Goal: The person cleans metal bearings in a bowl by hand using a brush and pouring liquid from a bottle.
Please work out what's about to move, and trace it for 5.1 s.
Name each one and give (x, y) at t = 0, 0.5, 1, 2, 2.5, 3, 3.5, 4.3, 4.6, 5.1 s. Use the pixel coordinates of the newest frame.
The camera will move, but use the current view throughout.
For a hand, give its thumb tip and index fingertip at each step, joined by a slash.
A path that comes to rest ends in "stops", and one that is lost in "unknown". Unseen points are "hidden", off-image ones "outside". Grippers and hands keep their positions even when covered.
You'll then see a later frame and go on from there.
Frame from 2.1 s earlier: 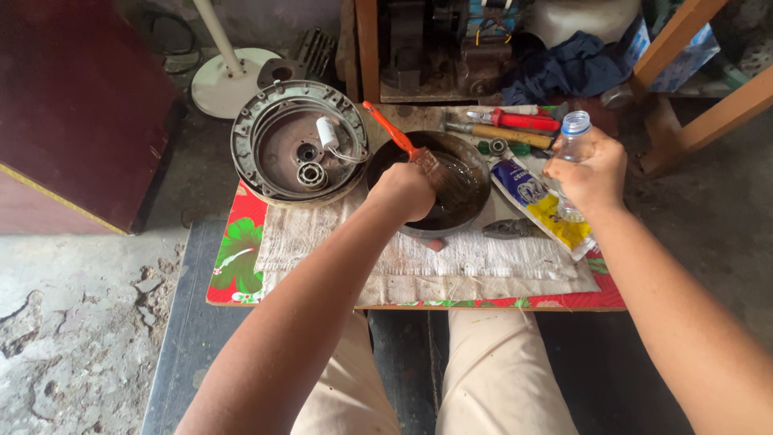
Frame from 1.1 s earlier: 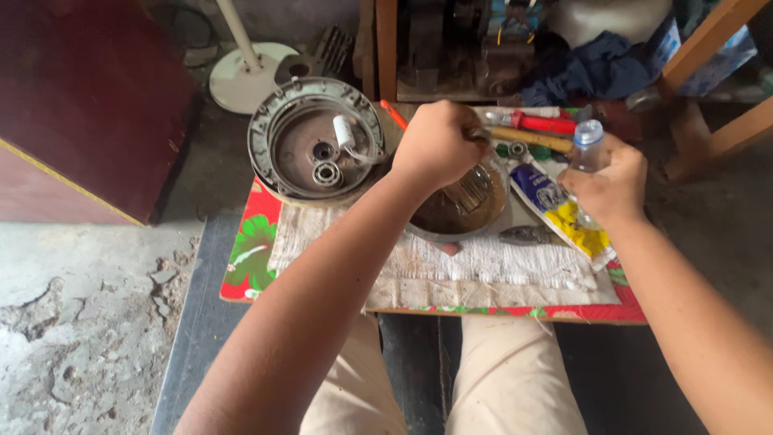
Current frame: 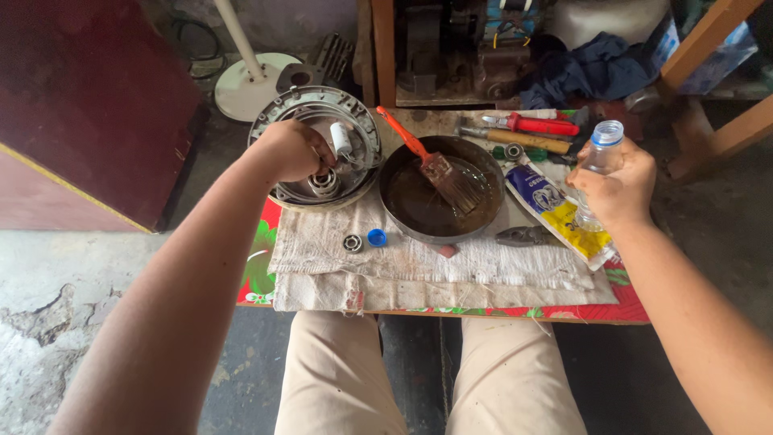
clear plastic bottle: (598, 173) (609, 169) (618, 150) (575, 168) (544, 177) (525, 182) (513, 183) (499, 185) (494, 186) (554, 148)
small metal ball bearing: (513, 152) (513, 152) hidden hidden (461, 191) (462, 195) (462, 192) (463, 193) (462, 191) hidden
left hand: (320, 171)/(332, 165) (390, 150)/(402, 132) (525, 147)/(523, 147) (460, 181)/(461, 169) (464, 196)/(469, 183) (458, 194)/(470, 181) (460, 192)/(471, 182) (461, 192)/(469, 180) (460, 198)/(469, 185) (470, 197)/(476, 193)
right hand: (575, 172)/(585, 156) (577, 175)/(587, 159) (580, 177)/(592, 160) (537, 190)/(556, 150) (516, 203)/(506, 175) (519, 208)/(502, 181) (516, 207)/(497, 181) (516, 210)/(498, 179) (515, 210)/(496, 181) (544, 148)/(558, 130)

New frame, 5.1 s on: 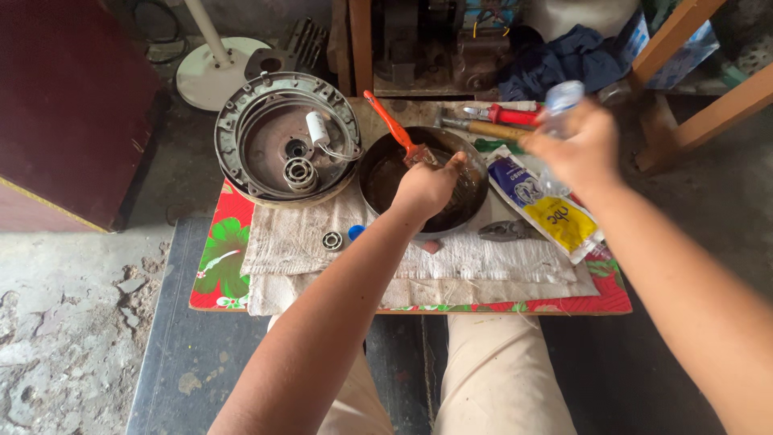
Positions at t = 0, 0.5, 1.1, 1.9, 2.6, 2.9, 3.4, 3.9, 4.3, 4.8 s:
clear plastic bottle: (556, 139) (608, 135) (598, 139) (618, 139) (618, 139) (618, 139) (618, 139) (623, 114) stops
blue bottle cap: (356, 232) (356, 232) (356, 232) (356, 232) (356, 232) (362, 233) (542, 96) (642, 85) (636, 94) (640, 97)
left hand: (452, 190)/(458, 185) (435, 190)/(443, 189) (431, 183)/(433, 187) (406, 200)/(405, 194) (347, 155)/(356, 137) (351, 151)/(354, 138) (405, 128)/(410, 110) (639, 153)/(612, 88) (615, 135)/(610, 96) (617, 143)/(609, 115)
right hand: (526, 139)/(540, 121) (594, 114)/(635, 93) (589, 142)/(630, 102) (437, 206)/(435, 177) (423, 198)/(420, 172) (377, 238)/(345, 221) (537, 111)/(552, 95) (637, 102)/(641, 75) (626, 111)/(656, 86) (615, 104)/(658, 92)

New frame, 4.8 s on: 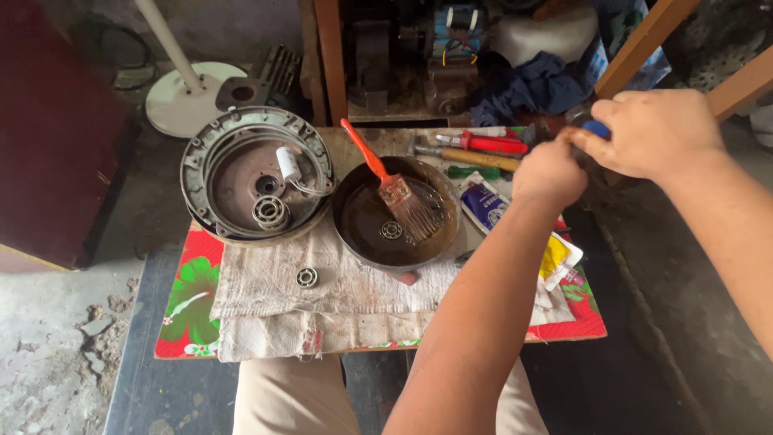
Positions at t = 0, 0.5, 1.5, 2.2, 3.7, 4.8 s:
clear plastic bottle: (577, 147) (577, 156) (563, 172) stops
small metal ball bearing: (307, 277) (307, 277) hidden (401, 225) stops
left hand: (579, 171)/(569, 144) (586, 178)/(572, 128) (347, 211)/(374, 192) (383, 235)/(377, 223) (381, 243)/(376, 211) (376, 234)/(385, 218)
right hand: (573, 137)/(612, 123) (579, 113)/(620, 134) (330, 289)/(321, 287) (409, 243)/(402, 225) (401, 248)/(401, 218) (405, 248)/(398, 219)

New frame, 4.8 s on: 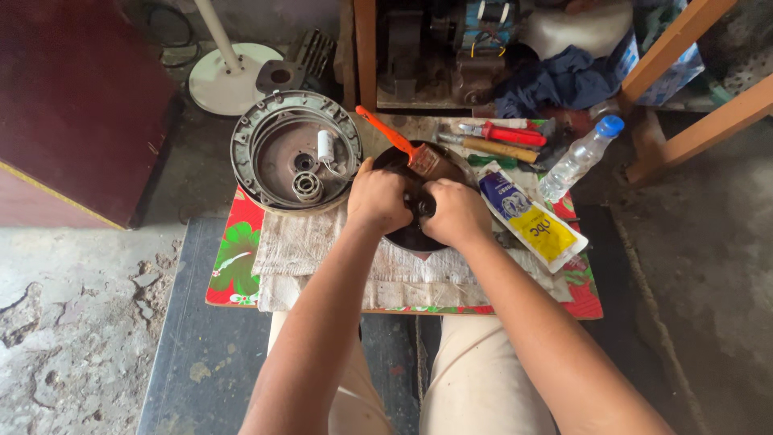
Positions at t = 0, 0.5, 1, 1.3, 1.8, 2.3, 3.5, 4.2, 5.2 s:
left hand: (401, 210)/(409, 196) (401, 206)/(401, 193) (401, 205)/(403, 182) (400, 203)/(407, 167) (404, 213)/(405, 200) stops

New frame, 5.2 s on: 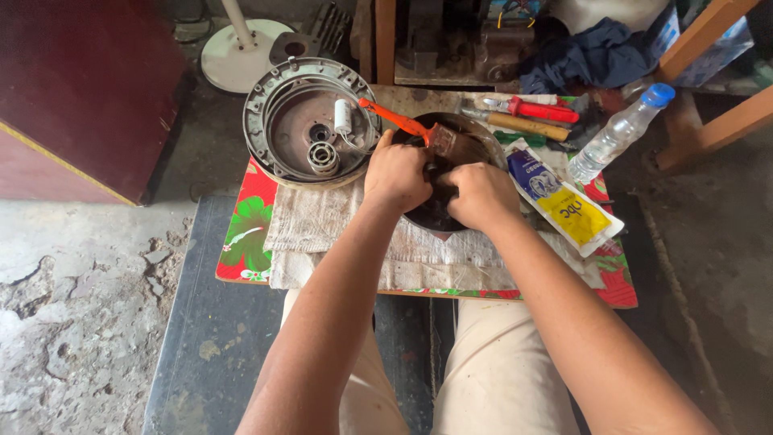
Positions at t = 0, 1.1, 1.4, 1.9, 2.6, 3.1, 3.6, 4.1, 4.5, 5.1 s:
left hand: (421, 180)/(424, 172) (420, 185)/(423, 173) (420, 183)/(424, 175) (421, 184)/(423, 177) (422, 182)/(423, 175) (419, 178)/(424, 157) stops
right hand: (460, 203)/(439, 185) (460, 205)/(442, 189) (460, 205)/(445, 189) (460, 203)/(444, 188) (452, 203)/(442, 178) (452, 216)/(433, 188) (444, 211)/(440, 181) (446, 205)/(443, 180) (449, 203)/(441, 180) (457, 205)/(442, 184)

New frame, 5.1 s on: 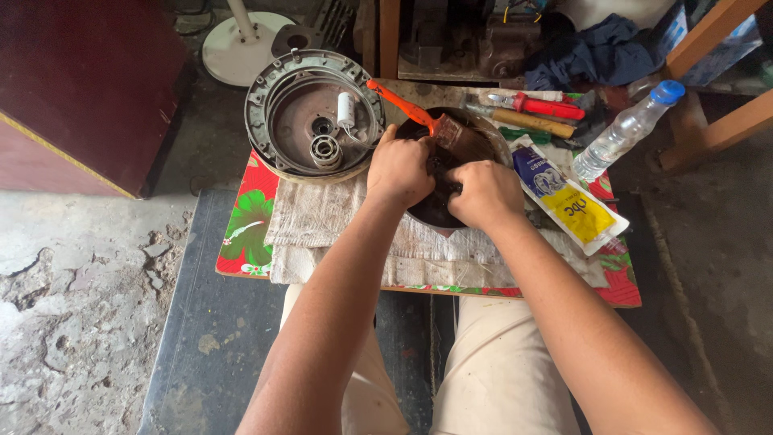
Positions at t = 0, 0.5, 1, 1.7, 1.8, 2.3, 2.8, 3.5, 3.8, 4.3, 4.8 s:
orange-handled paintbrush: (437, 126) (437, 126) (437, 126) (427, 135) (427, 122) (528, 123) stops
left hand: (423, 172)/(428, 151) (424, 178)/(432, 169) (425, 181)/(433, 166) (453, 206)/(432, 174) (452, 210)/(432, 173) (448, 205)/(428, 176) (414, 183)/(421, 176) (423, 183)/(422, 171) (428, 170)/(424, 157) (422, 170)/(423, 167) (422, 175)/(424, 147)
right hand: (460, 200)/(445, 179) (461, 200)/(446, 183) (462, 201)/(447, 185) (460, 160)/(452, 132) (456, 147)/(457, 132) (537, 141)/(547, 132) (449, 202)/(439, 183) (458, 189)/(451, 162) (459, 188)/(451, 173) (459, 195)/(452, 188) (454, 205)/(451, 178)

